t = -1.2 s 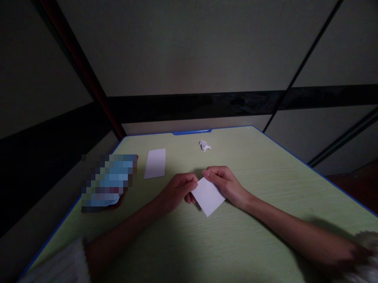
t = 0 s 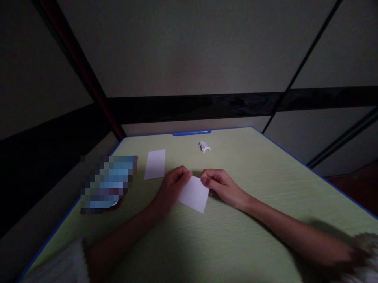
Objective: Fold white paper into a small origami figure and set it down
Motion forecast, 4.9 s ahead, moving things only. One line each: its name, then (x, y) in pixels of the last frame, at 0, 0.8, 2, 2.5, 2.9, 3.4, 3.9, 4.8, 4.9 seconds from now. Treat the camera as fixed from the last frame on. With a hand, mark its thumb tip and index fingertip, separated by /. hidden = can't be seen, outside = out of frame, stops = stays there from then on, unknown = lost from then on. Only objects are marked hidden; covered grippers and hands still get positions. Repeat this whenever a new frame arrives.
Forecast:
folded white paper: (194, 193) (188, 182) (190, 176) (193, 175) (197, 174) stops
left hand: (194, 175)/(188, 185) (184, 166)/(184, 168) (186, 170)/(182, 166) (191, 175)/(188, 171) (190, 169)/(192, 172) (195, 177)/(195, 170) stops
right hand: (200, 181)/(205, 189) (203, 175)/(202, 164) (203, 181)/(200, 177) (202, 178)/(202, 180) (203, 171)/(206, 176) (204, 170)/(206, 175) (205, 169)/(207, 175) (204, 172)/(216, 166) (204, 172)/(216, 166)

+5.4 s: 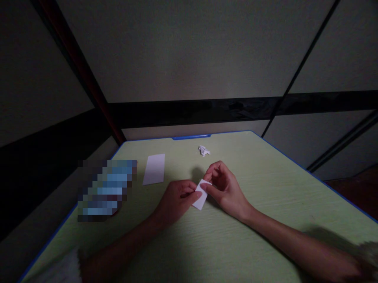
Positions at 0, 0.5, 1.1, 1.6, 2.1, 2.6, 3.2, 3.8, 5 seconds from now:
folded white paper: (201, 194) (198, 193) (201, 198) (199, 192) (193, 186) (199, 187) (197, 207) (215, 176) (216, 184)
left hand: (202, 194)/(200, 199) (199, 190)/(191, 200) (205, 197)/(198, 205) (202, 191)/(191, 207) (196, 184)/(188, 200) (201, 193)/(198, 202) (198, 196)/(192, 204) (188, 186)/(186, 197) (197, 198)/(190, 206)
right hand: (201, 185)/(208, 176) (198, 189)/(207, 172) (201, 186)/(206, 174) (199, 188)/(210, 176) (194, 190)/(200, 182) (206, 179)/(207, 175) (200, 192)/(204, 189) (215, 172)/(220, 168) (216, 175)/(219, 171)

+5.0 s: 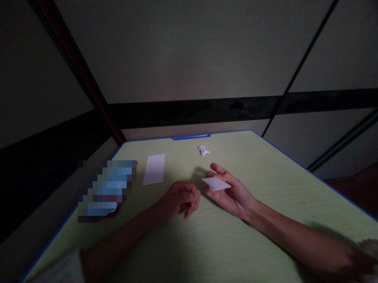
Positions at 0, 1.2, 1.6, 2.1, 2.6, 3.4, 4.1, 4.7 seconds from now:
folded white paper: (216, 184) (189, 190) (190, 191) (201, 202) (217, 172) (214, 176) (203, 192) (197, 178)
left hand: (197, 198)/(190, 207) (181, 174)/(178, 187) (184, 176)/(181, 191) (202, 194)/(197, 207) (194, 188)/(193, 199) (195, 191)/(195, 201) (199, 186)/(193, 197) (194, 180)/(191, 187)
right hand: (215, 175)/(218, 171) (199, 187)/(204, 197) (196, 185)/(203, 195) (200, 183)/(206, 195) (222, 161)/(225, 173) (220, 162)/(221, 174) (205, 174)/(211, 187) (198, 182)/(200, 187)

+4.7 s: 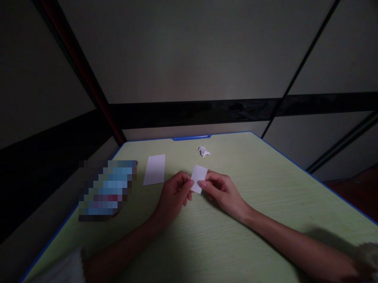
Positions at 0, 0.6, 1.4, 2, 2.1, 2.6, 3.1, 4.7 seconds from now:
folded white paper: (198, 179) (200, 185) (199, 184) (199, 182) (198, 183) (194, 191) (198, 184) (201, 183)
left hand: (194, 181)/(192, 187) (194, 181)/(194, 179) (199, 188)/(195, 187) (203, 193)/(196, 187) (201, 192)/(196, 185) (198, 184)/(193, 191) (202, 197)/(201, 190) (198, 186)/(198, 198)
right hand: (199, 183)/(200, 188) (205, 183)/(199, 184) (199, 187)/(203, 190) (198, 187)/(203, 190) (199, 185)/(203, 188) (198, 185)/(208, 195) (204, 176)/(212, 189) (214, 169)/(208, 189)

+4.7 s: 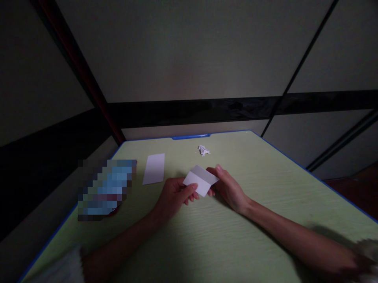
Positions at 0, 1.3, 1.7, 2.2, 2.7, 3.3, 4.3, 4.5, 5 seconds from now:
folded white paper: (200, 181) (199, 197) (205, 196) (207, 196) (204, 197) (205, 180) (204, 178) (203, 180) (200, 185)
left hand: (198, 184)/(198, 195) (198, 185)/(190, 197) (197, 187)/(185, 197) (202, 189)/(192, 198) (198, 189)/(194, 194) (201, 186)/(199, 183) (200, 187)/(198, 182) (196, 181)/(196, 180) (196, 182)/(193, 182)
right hand: (214, 166)/(207, 187) (202, 188)/(209, 199) (207, 187)/(217, 194) (206, 190)/(215, 194) (217, 184)/(228, 193) (202, 186)/(203, 179) (201, 188)/(199, 174) (201, 187)/(199, 175) (201, 182)/(201, 183)

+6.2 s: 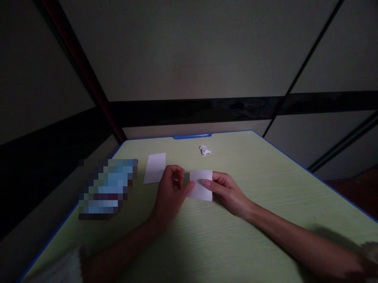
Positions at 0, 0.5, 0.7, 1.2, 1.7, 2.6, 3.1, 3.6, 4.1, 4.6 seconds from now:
folded white paper: (201, 185) (201, 189) (202, 188) (203, 189) (205, 192) (194, 194) (201, 212) (198, 191) (200, 191) (202, 193)
left hand: (193, 183)/(184, 175) (208, 200)/(197, 202) (208, 202)/(201, 204) (207, 200)/(204, 204) (202, 198)/(202, 200) (181, 171)/(181, 173) (189, 175)/(191, 183) (196, 181)/(193, 181) (189, 182)/(196, 179) (190, 182)/(197, 173)
right hand: (203, 182)/(201, 190) (202, 190)/(207, 197) (202, 192)/(209, 197) (203, 193)/(209, 196) (205, 187)/(208, 192) (201, 188)/(206, 191) (198, 190)/(207, 196) (202, 180)/(206, 184) (210, 177)/(208, 174) (200, 187)/(202, 193)

